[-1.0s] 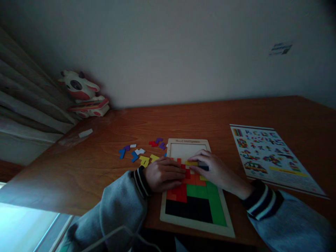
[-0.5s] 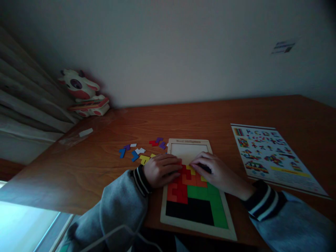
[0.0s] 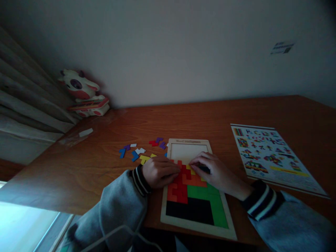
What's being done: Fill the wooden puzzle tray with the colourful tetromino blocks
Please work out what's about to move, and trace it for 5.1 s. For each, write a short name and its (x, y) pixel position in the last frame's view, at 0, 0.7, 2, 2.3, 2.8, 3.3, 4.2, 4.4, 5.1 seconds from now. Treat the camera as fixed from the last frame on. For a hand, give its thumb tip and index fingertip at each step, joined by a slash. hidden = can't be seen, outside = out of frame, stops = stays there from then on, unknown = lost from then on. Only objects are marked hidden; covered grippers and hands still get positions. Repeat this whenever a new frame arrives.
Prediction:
left hand: (177, 175)/(182, 173) (161, 163)/(164, 152) (165, 162)/(166, 149) (161, 161)/(160, 145) (160, 158)/(159, 146) (155, 150)/(148, 136) (154, 150)/(155, 142) (155, 149)/(154, 142) (161, 143)/(159, 142)
right hand: (192, 166)/(190, 167) (205, 155)/(202, 152) (218, 157)/(211, 151) (213, 157)/(206, 151) (207, 156)/(201, 152) (202, 152)/(194, 149) (203, 149)/(197, 146) stops

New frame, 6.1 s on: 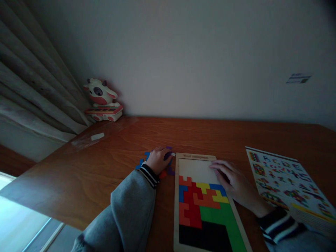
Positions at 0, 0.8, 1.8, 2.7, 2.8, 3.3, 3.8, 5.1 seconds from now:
purple puzzle block: hidden hidden (201, 188) (218, 171) (214, 174) (160, 193) (157, 195) (157, 195)
yellow branched puzzle block: hidden hidden (154, 169) (154, 169) (154, 169) (154, 169) (153, 172) (200, 158)
left hand: (171, 156)/(171, 153) (167, 152)/(169, 150) (201, 187)/(202, 183) (151, 185)/(155, 171) (150, 183)/(155, 171) (146, 185)/(150, 178) (143, 193)/(150, 184) (163, 180)/(163, 167)
right hand: (216, 172)/(210, 168) (216, 172)/(210, 168) (204, 193)/(202, 188) (222, 179)/(220, 175) (218, 181)/(216, 177) (161, 198)/(161, 195) (154, 174)/(155, 170) (198, 158)/(197, 155)

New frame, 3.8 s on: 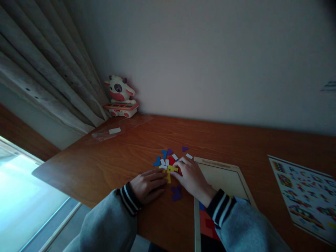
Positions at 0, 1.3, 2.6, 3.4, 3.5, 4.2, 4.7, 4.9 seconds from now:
orange puzzle block: hidden (180, 172) (184, 172) (217, 181) (216, 180) (215, 184) stops
yellow branched puzzle block: (173, 169) (227, 161) (236, 171) (241, 172) (240, 172) (239, 171) (248, 166) (249, 167)
left hand: (163, 189)/(169, 181) (182, 179)/(181, 166) (181, 176)/(185, 169) (216, 185)/(215, 181) (215, 185)/(214, 181) (209, 187)/(212, 185) (192, 168)/(201, 165) (187, 168)/(198, 165)
right hand: (172, 172)/(173, 168) (223, 161)/(219, 158) (234, 175)/(228, 172) (240, 178)/(232, 174) (240, 179)/(232, 175) (241, 179)/(232, 174) (242, 172)/(240, 163) (244, 172)/(241, 163)

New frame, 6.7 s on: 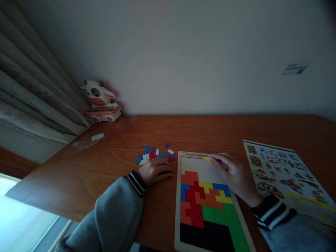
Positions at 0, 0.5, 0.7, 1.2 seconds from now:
yellow branched puzzle block: (207, 160) (185, 165) (184, 167) (183, 169)
right hand: (212, 161)/(208, 157) (184, 161)/(182, 160) (183, 165)/(180, 162) (183, 166)/(183, 165)

